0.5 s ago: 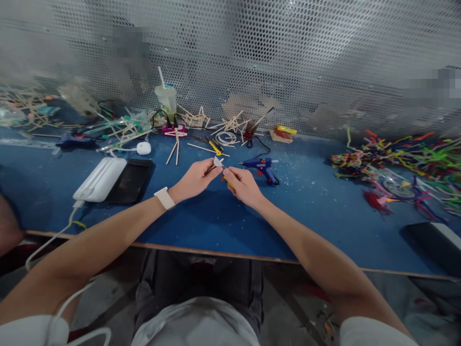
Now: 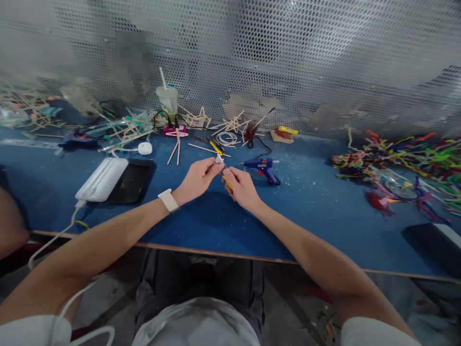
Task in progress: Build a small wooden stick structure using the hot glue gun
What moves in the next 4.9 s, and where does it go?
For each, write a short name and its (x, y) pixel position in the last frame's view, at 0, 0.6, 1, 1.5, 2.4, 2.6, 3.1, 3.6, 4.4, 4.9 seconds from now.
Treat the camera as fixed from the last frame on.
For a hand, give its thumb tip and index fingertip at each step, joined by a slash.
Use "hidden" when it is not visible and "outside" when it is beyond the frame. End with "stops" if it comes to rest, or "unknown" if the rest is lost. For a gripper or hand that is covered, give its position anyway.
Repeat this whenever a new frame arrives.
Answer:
yellow and black utility knife: (227, 183) (228, 183) (228, 176) (228, 177) (226, 181) (227, 180) (229, 174) (229, 181) stops

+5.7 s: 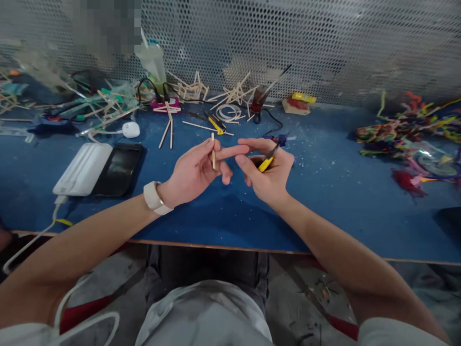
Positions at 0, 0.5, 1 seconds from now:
left hand: (214, 138)/(219, 152) (215, 142)/(222, 156) (215, 146)/(229, 160)

